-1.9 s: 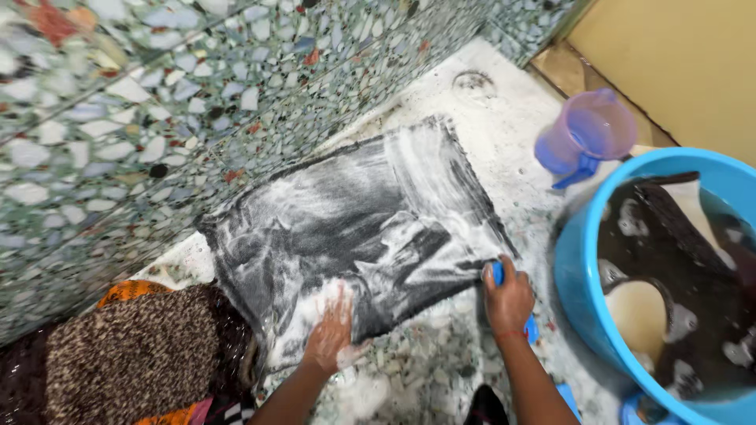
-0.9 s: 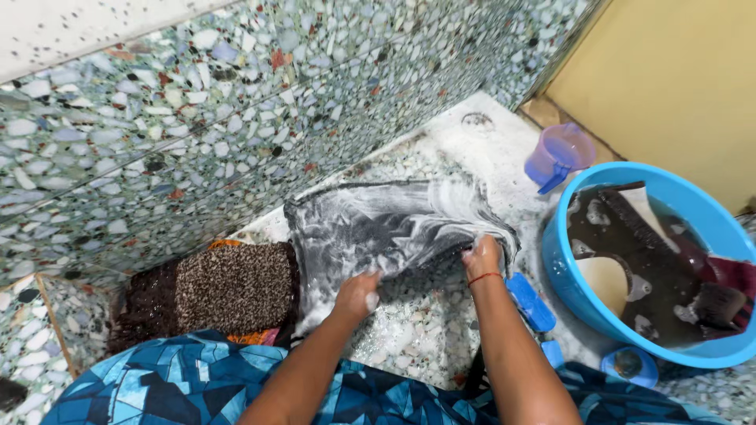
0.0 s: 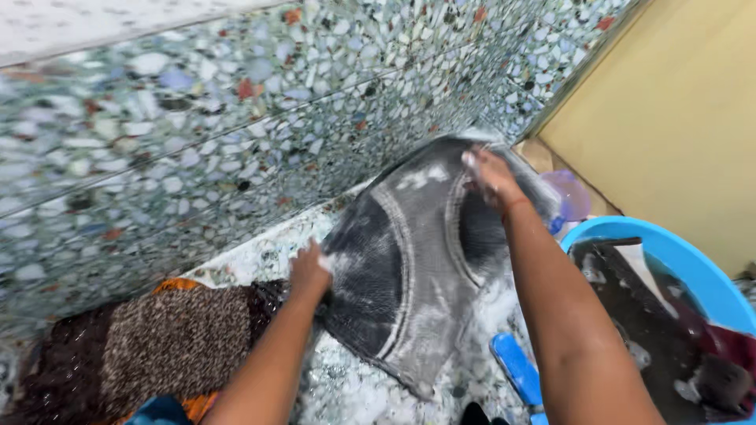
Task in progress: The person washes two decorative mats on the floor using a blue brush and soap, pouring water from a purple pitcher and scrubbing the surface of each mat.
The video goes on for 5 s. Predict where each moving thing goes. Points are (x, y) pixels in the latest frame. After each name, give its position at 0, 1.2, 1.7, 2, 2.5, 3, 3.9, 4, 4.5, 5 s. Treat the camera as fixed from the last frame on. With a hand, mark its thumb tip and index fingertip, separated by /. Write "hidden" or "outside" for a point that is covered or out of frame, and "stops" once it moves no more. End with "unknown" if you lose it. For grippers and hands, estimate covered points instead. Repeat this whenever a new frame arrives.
black and grey patterned mat: (425, 254) (413, 244) stops
blue scrub brush: (519, 369) (519, 369) (519, 369) (519, 369) (519, 369) (519, 369) (480, 309) (467, 288) (480, 263) (448, 254)
purple plastic pitcher: (567, 197) (552, 186) (486, 249) (462, 316) (423, 351) (469, 242) (238, 243) (235, 246) (219, 267) (245, 244)
left hand: (340, 264)/(316, 239) (403, 329)/(370, 283) (377, 254)/(365, 267) (428, 269)/(421, 261) (430, 346)/(430, 337) (526, 199)/(506, 200) (216, 279)/(230, 270) (214, 286)/(234, 266) (225, 278)/(240, 253) (326, 304)/(340, 289)
right hand: (469, 159)/(469, 151) (542, 195)/(547, 196) (503, 249)/(504, 243) (479, 325)/(481, 316) (465, 326)/(459, 313) (438, 210)/(426, 205) (466, 319)/(493, 292) (456, 294)/(485, 268) (468, 251)/(489, 242) (437, 270)/(451, 236)

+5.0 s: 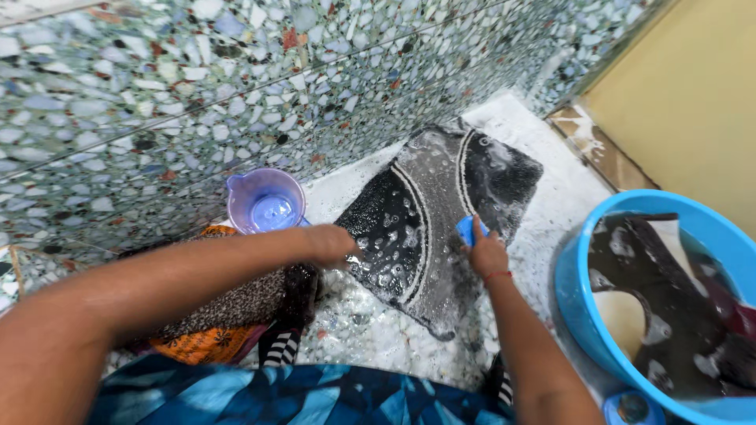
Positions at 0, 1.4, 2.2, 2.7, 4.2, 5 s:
blue scrub brush: (472, 233) (424, 271) (424, 288) (422, 268) (441, 204) (441, 242)
left hand: (346, 272)/(361, 259) (401, 333)/(415, 309) (402, 333)/(416, 311) (403, 331)/(421, 308) (405, 330)/(419, 304) (399, 321)/(414, 293)
right hand: (460, 248)/(478, 214) (407, 269)/(405, 247) (400, 285)/(399, 250) (404, 264)/(393, 247) (411, 206)/(410, 192) (426, 235)/(415, 224)

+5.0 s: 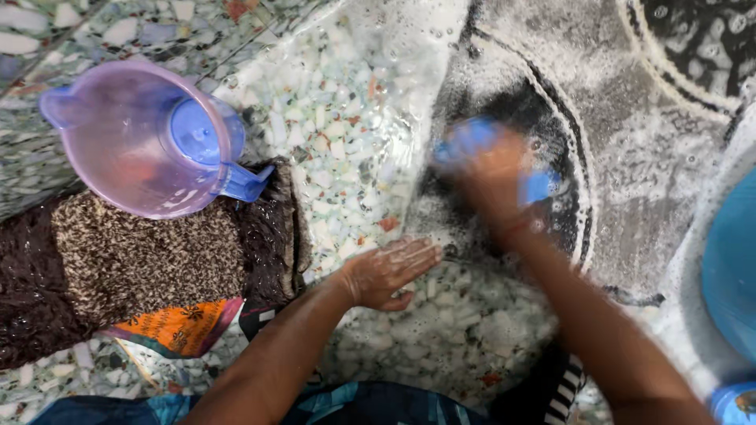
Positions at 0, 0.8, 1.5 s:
blue scrub brush: (496, 162) (568, 229) (606, 277)
left hand: (408, 291)/(435, 256) (424, 291)/(450, 259) (431, 242)/(445, 239)
right hand: (470, 158)/(453, 140) (547, 194)/(581, 177) (575, 239)/(605, 225)

